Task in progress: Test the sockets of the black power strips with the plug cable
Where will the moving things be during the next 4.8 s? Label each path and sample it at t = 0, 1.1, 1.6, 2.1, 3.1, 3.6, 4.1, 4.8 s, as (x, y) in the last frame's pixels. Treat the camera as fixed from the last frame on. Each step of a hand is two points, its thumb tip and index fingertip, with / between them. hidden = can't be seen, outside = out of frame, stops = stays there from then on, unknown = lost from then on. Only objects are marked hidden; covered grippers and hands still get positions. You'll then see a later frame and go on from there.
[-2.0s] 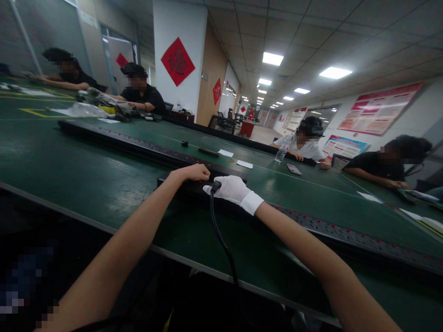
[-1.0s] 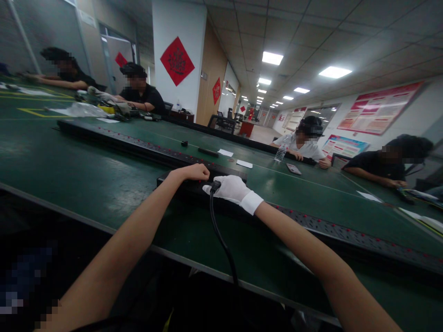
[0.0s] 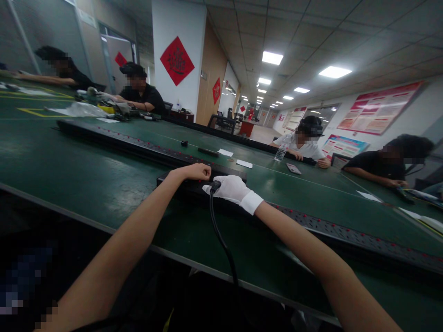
black plug with cable: (215, 187) (216, 173) (198, 182) (195, 186) (202, 184) stops
right hand: (205, 188)/(215, 189) (206, 175)/(210, 177) (187, 182)/(204, 178) (193, 183)/(203, 179) (197, 190)/(200, 182) stops

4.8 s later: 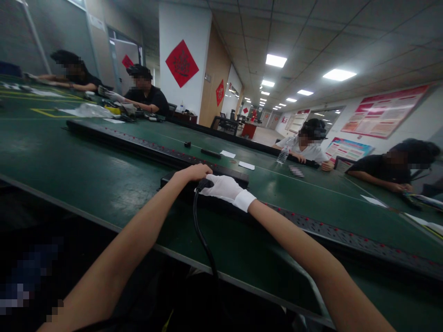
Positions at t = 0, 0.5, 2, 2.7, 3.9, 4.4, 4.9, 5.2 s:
left hand: (207, 178)/(209, 180) (209, 177)/(210, 180) (211, 165)/(210, 164) (209, 167)/(210, 163) (209, 169)/(208, 172) (208, 172)/(208, 172) stops

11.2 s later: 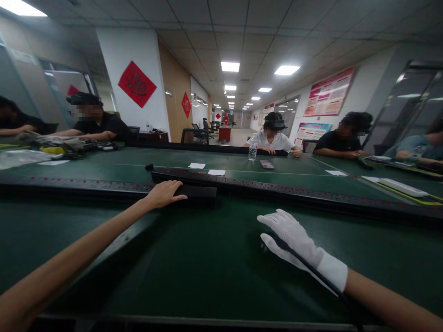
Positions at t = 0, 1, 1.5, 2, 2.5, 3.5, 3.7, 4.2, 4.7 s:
black plug with cable: (271, 239) (283, 212) (294, 212) (296, 220) (297, 223) (282, 226) (281, 226) (283, 227) (285, 227)
long black power strip: (93, 192) (131, 220) (141, 220) (147, 223) (145, 227) stops
left hand: (188, 195)/(183, 185) (180, 224)/(178, 203) (206, 233)/(196, 213) (211, 233)/(205, 211) (210, 232)/(205, 212) (230, 242)/(234, 211) (262, 246)/(262, 214) (275, 248)/(271, 220) (275, 249)/(272, 222)
right hand: (265, 234)/(258, 218) (280, 209)/(273, 203) (293, 211)/(285, 206) (296, 215)/(286, 210) (290, 217)/(283, 211) (276, 224)/(275, 220) (275, 224)/(274, 220) (277, 230)/(273, 217) (278, 232)/(273, 217)

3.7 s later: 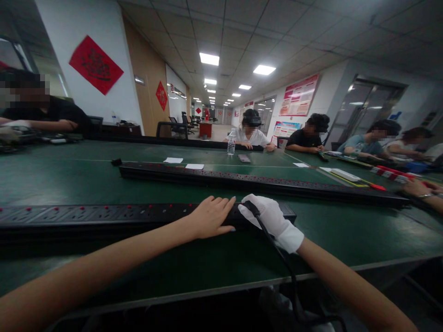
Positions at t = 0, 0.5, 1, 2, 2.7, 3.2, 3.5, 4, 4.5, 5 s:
black plug with cable: (250, 207) (251, 208) (253, 208) (251, 209) (250, 210) (251, 209) (252, 210) (251, 211) (251, 209) (264, 192)
left hand: (234, 227)/(235, 199) (245, 227)/(242, 205) (244, 228)/(243, 206) (243, 225)/(242, 207) (238, 223)/(241, 206) stops
right hand: (244, 207)/(244, 204) (246, 211)/(243, 201) (247, 213)/(243, 201) (248, 212)/(243, 199) (248, 211)/(242, 199) (249, 212)/(243, 199) (249, 211)/(244, 200) (248, 211)/(243, 199) (248, 212)/(243, 199) (265, 191)/(259, 184)

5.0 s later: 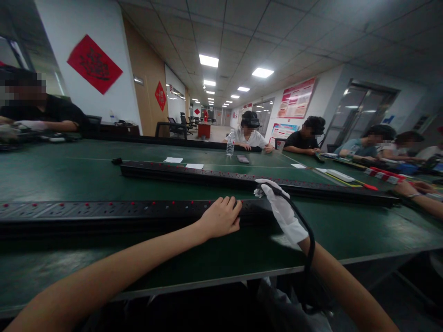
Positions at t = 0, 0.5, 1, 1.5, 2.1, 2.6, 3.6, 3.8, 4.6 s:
black plug with cable: (262, 189) (236, 196) (233, 207) stops
left hand: (239, 219)/(241, 203) (230, 219)/(226, 201) (229, 219)/(225, 201) (219, 213)/(224, 202) (216, 208)/(221, 206) stops
right hand: (263, 188)/(258, 182) (235, 198)/(232, 191) (230, 209)/(228, 195) (232, 209)/(228, 194) stops

